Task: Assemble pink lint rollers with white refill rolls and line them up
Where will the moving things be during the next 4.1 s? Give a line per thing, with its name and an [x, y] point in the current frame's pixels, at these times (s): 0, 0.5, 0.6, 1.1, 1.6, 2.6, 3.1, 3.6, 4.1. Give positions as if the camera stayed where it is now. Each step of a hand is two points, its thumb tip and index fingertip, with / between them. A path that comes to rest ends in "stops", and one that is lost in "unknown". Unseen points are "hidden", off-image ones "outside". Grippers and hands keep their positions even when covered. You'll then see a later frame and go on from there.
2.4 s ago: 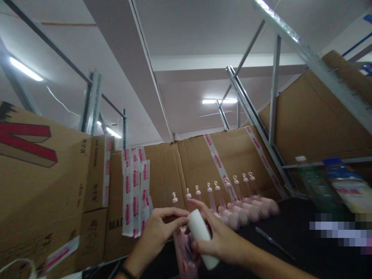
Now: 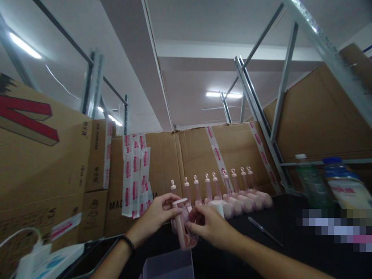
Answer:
left hand: [184, 212]/[182, 204] [184, 212]/[181, 206] [184, 212]/[182, 205] [185, 211]/[183, 205] [184, 206]/[186, 201] [182, 204]/[184, 198] [185, 208]/[187, 195] [183, 205]/[182, 200] [184, 206]/[183, 201]
right hand: [189, 228]/[190, 224] [190, 228]/[190, 224] [190, 228]/[188, 224] [189, 225]/[187, 222] [188, 224]/[186, 220] [187, 219]/[185, 218] [186, 218]/[185, 218] [188, 218]/[187, 219] [187, 220]/[188, 219]

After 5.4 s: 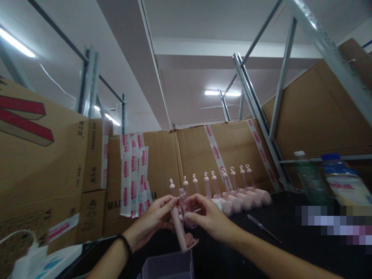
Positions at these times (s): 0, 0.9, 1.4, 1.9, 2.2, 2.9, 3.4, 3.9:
white lint refill roll: [217, 211] [217, 211] [217, 211] [217, 211] [213, 226] [214, 220] [199, 199] [192, 212]
pink lint roller frame: [178, 227] [175, 223] [164, 225] [165, 228] [165, 228] [169, 213] [182, 217] [181, 222]
translucent pink roller handle: [185, 208] [186, 237] [187, 244] [188, 249] stops
pink end cap with hanging loop: [189, 239] [164, 241] [167, 250] stops
left hand: [178, 200]/[180, 207] [184, 224]/[184, 215] [174, 212]/[177, 204] [171, 213]/[173, 209] [172, 211]/[173, 207] [170, 194]/[171, 192] [178, 193]/[179, 190] [180, 194]/[181, 192]
right hand: [186, 217]/[187, 208] [189, 241]/[193, 240] [191, 251]/[192, 247] [193, 235]/[191, 232] [201, 201]/[198, 201] [212, 214]/[208, 203] [204, 185]/[205, 182] [196, 197]/[197, 191]

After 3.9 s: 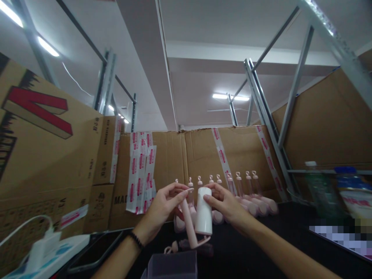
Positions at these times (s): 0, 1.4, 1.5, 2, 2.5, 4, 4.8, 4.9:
white lint refill roll: [204, 212] [195, 221] [195, 220] [190, 225] [196, 217] [194, 211] [196, 213] [196, 214]
pink lint roller frame: [189, 221] [184, 223] [184, 222] [184, 219] [191, 208] [204, 207] stops
left hand: [189, 193]/[190, 191] [188, 202]/[194, 195] [188, 200]/[195, 192] [189, 191]/[186, 194] [194, 218]/[203, 195] [199, 222]/[201, 215] stops
right hand: [205, 198]/[204, 192] [195, 213]/[192, 194] [195, 212]/[192, 193] [192, 213]/[192, 193] [193, 209]/[198, 189] [201, 215]/[206, 206] stops

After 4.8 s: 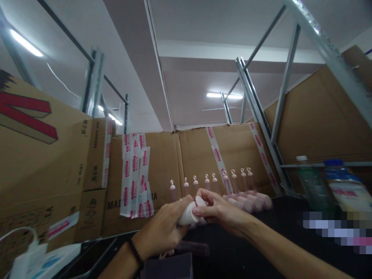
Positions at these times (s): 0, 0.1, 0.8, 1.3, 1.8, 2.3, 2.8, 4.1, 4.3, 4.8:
white lint refill roll: [187, 216] [187, 217] [187, 218] [188, 221] [187, 222] [185, 217] [183, 215] [186, 213] [187, 221] [195, 224]
pink lint roller frame: [198, 209] [198, 210] [199, 210] [200, 213] [200, 214] [197, 212] [194, 210] [196, 210] [197, 220] [204, 216]
left hand: [191, 225]/[198, 215] [191, 225]/[197, 215] [190, 225]/[196, 216] [185, 226]/[196, 218] [186, 227]/[196, 219] [186, 224]/[192, 217] [187, 223]/[191, 216] [199, 219]/[195, 208] [197, 216]/[196, 202] [203, 222]/[199, 207]
right hand: [195, 214]/[200, 207] [195, 215]/[200, 207] [195, 217]/[201, 208] [193, 232]/[201, 211] [192, 232]/[202, 214] [190, 225]/[198, 211] [191, 223]/[197, 208] [187, 214]/[190, 204] [190, 206]/[192, 201] [190, 212]/[192, 201]

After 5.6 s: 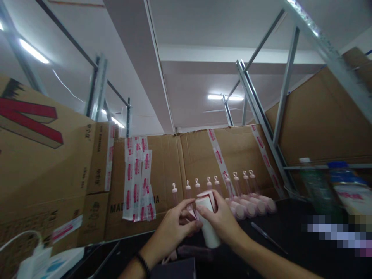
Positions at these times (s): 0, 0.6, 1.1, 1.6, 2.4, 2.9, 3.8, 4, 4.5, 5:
white lint refill roll: [208, 223] [207, 225] [207, 225] [202, 223] [185, 206] [164, 205] [162, 210] stops
pink lint roller frame: [216, 213] [215, 215] [214, 215] [211, 218] [194, 207] [171, 201] [171, 209] stops
translucent pink roller handle: [195, 253] [195, 253] [195, 253] [195, 253] [195, 253] [191, 253] [192, 206] stops
left hand: [202, 225]/[199, 204] [204, 226]/[199, 212] [204, 227]/[201, 214] [204, 225]/[200, 210] [187, 204]/[184, 197] [162, 200]/[167, 196] [172, 197]/[171, 197] [173, 197]/[171, 196] stops
right hand: [199, 207]/[201, 199] [197, 206]/[201, 199] [197, 206]/[202, 201] [198, 204]/[200, 196] [203, 197]/[196, 194] [201, 263]/[204, 255] [199, 209]/[198, 206] stops

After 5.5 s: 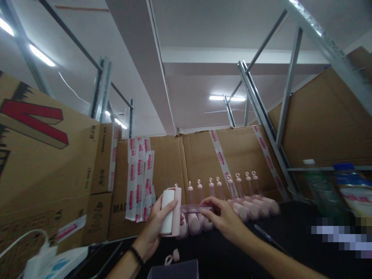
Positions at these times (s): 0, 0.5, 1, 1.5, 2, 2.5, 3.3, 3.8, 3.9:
white lint refill roll: [167, 212] [168, 213] [174, 218] [180, 218] [179, 218] [178, 217] [175, 214] [168, 223] hidden
pink lint roller frame: [177, 212] [178, 213] [183, 222] [187, 223] [186, 223] [186, 223] [183, 220] [176, 217] [174, 218]
translucent pink roller handle: [198, 208] [198, 211] [200, 226] [201, 227] [198, 226] [196, 224] [193, 221] [185, 201] [178, 201]
left hand: [180, 200]/[177, 195] [180, 201]/[177, 198] [187, 206]/[185, 202] [195, 207]/[191, 205] [193, 205]/[190, 207] [192, 207]/[191, 207] [187, 203]/[185, 202] [177, 207]/[174, 187] [182, 212]/[181, 196]
right hand: [203, 212]/[201, 209] [202, 214]/[201, 211] [196, 227]/[194, 229] [194, 225]/[196, 235] [194, 226]/[194, 228] [192, 227]/[193, 229] [192, 221]/[200, 232] [183, 194]/[189, 203] [174, 194]/[184, 201]

